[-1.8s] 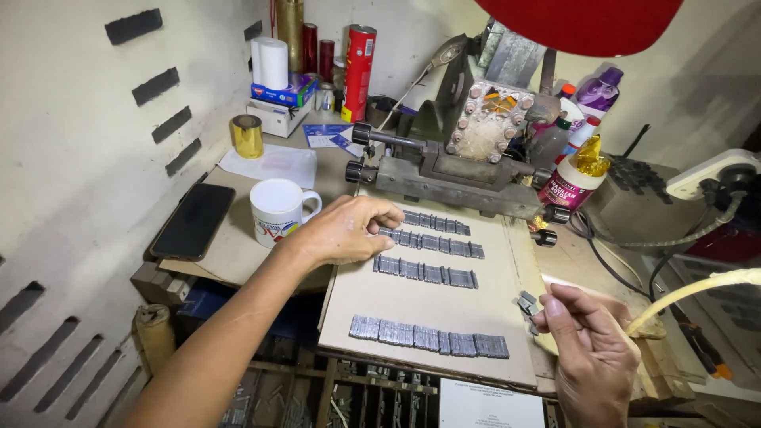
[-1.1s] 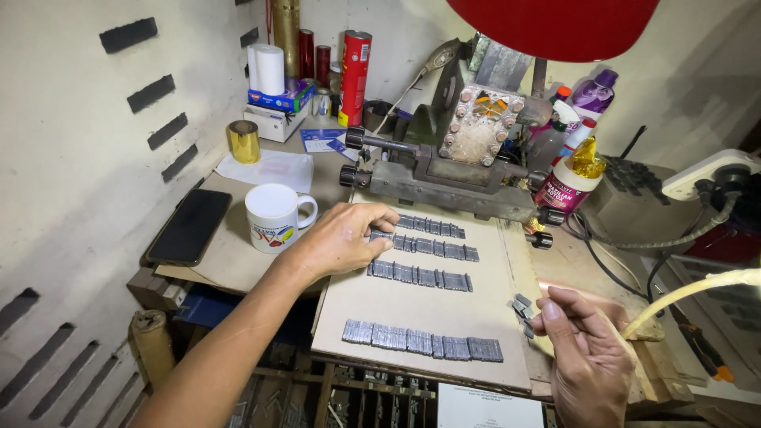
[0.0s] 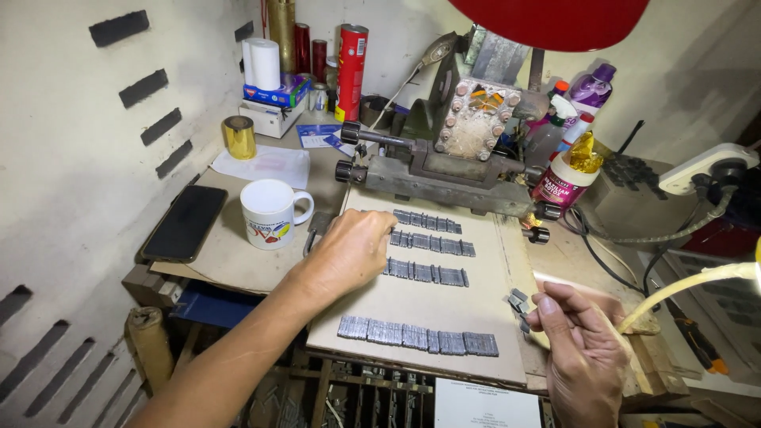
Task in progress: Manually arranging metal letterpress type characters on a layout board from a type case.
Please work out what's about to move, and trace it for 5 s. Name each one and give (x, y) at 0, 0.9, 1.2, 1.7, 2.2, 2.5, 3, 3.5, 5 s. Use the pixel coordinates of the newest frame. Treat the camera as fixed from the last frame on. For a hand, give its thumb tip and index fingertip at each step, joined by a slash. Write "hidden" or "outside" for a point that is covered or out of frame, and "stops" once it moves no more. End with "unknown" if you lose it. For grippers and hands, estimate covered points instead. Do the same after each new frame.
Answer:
left hand: (374, 237)/(384, 253) (370, 249)/(375, 273) (372, 247)/(376, 268) (393, 236)/(396, 219) (378, 238)/(402, 245) (382, 240)/(415, 210) (406, 248)/(416, 228) (406, 244)/(413, 229) (313, 254)/(334, 246)

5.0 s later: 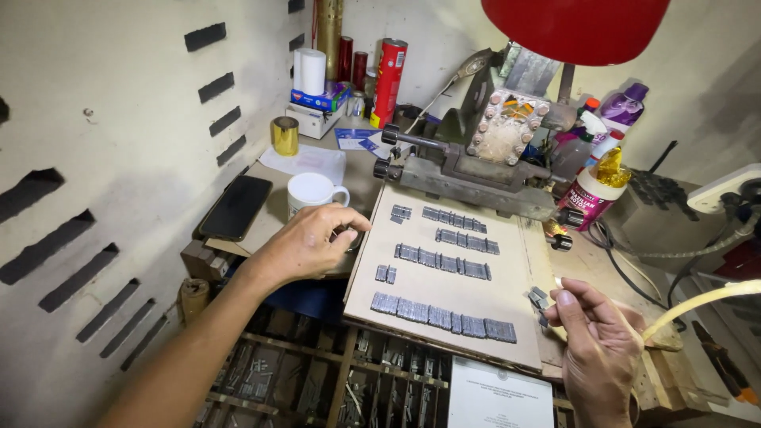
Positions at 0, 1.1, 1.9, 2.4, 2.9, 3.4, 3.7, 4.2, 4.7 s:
flat gray metal type spacer: hidden hidden hidden (400, 250) (400, 263) (405, 280) stops
left hand: (352, 234)/(370, 230) (333, 268)/(371, 266) (333, 269)/(372, 265) (334, 276)/(372, 276) (338, 278)/(377, 275) (388, 236)/(409, 216) (430, 238)/(448, 218) (442, 242)/(450, 232) (446, 246)/(451, 230)
right hand: (561, 295)/(561, 280) (431, 246)/(403, 230) (391, 224)/(391, 225) (406, 253)/(398, 248) (400, 256)/(392, 257) (567, 282)/(556, 271) (558, 293)/(550, 280) (561, 290)/(552, 278) (565, 287)/(556, 280)

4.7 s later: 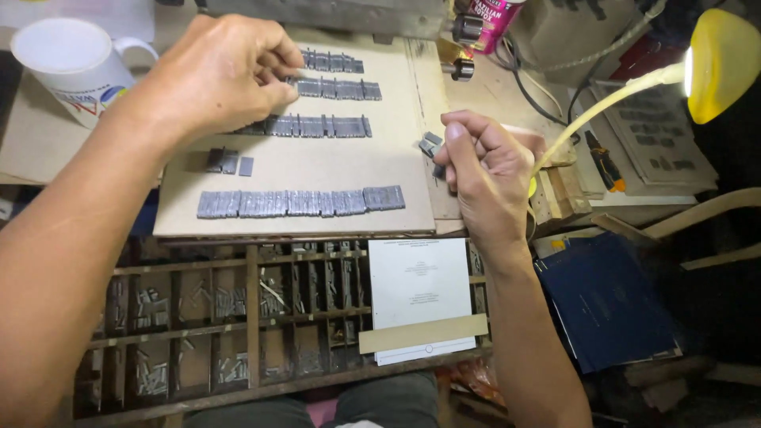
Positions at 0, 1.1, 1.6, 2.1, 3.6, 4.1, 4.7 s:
left hand: (295, 101)/(299, 76) (62, 339)/(54, 316) (93, 388)/(88, 370) (78, 378)/(71, 362) (332, 275)/(365, 249) (178, 178)/(201, 138) (184, 189)/(197, 147)

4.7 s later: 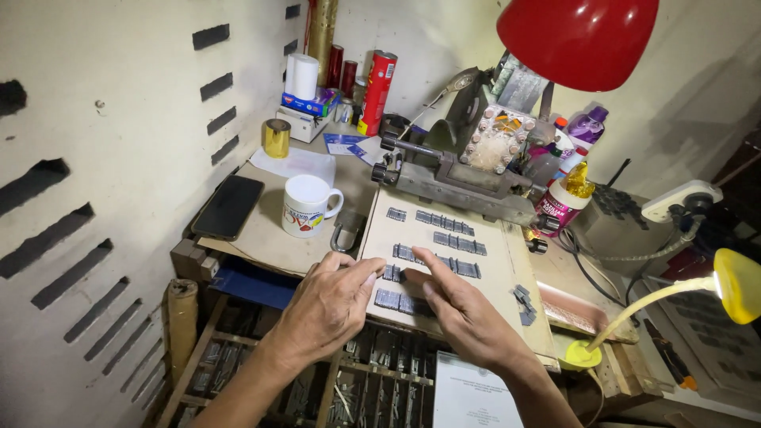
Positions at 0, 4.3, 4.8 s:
right hand: (427, 289)/(416, 247) (548, 308)/(536, 286) (551, 312)/(540, 289)

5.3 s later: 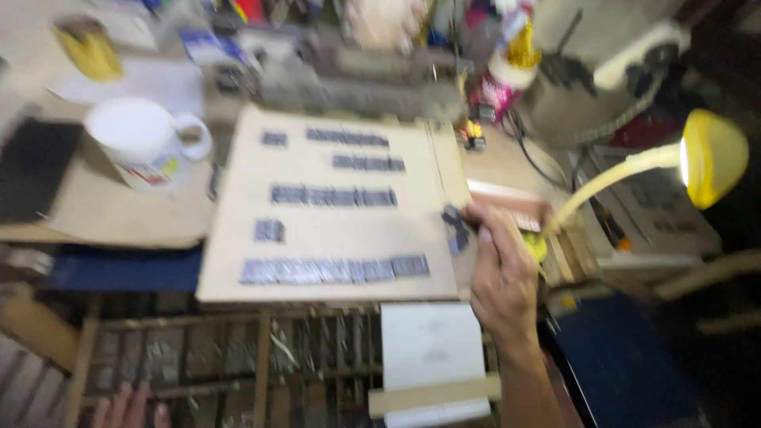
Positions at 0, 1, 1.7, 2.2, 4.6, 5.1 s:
left hand: (157, 405)/(144, 386) (158, 399)/(140, 381) (155, 401)/(137, 380) (156, 397)/(139, 379) outside/(122, 418) outside
right hand: (485, 230)/(468, 209) (395, 343)/(406, 312) stops

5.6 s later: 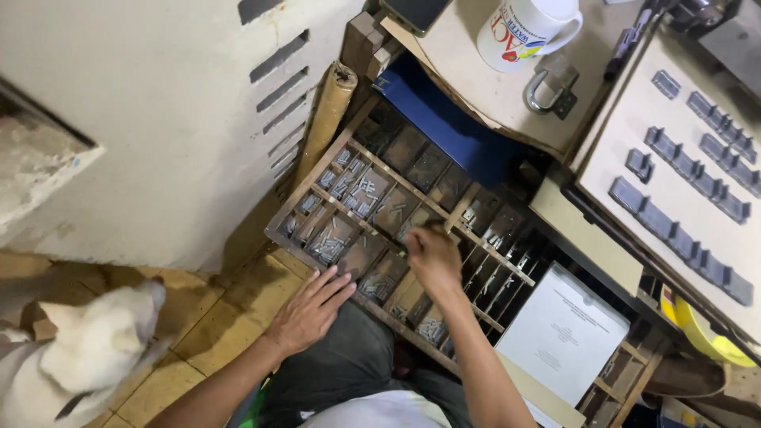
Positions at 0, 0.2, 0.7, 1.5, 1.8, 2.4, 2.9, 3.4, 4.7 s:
thin metal type piece: hidden hidden hidden (403, 216) (403, 264) (435, 321) (442, 332) hidden hidden
left hand: (337, 308)/(355, 286) (337, 308)/(356, 284) (337, 308)/(358, 284) (365, 267)/(376, 249) (391, 267)/(409, 252) (428, 318)/(435, 311) (423, 340)/(443, 327) (409, 350)/(431, 331) (449, 355)/(464, 343)
right hand: (410, 237)/(405, 242) (392, 214)/(389, 204) (401, 234)/(395, 208) (412, 237)/(402, 235) (408, 267)/(403, 274) (442, 332)/(434, 318) (438, 332)/(429, 334) (496, 301)/(499, 289) (478, 346)/(472, 341)

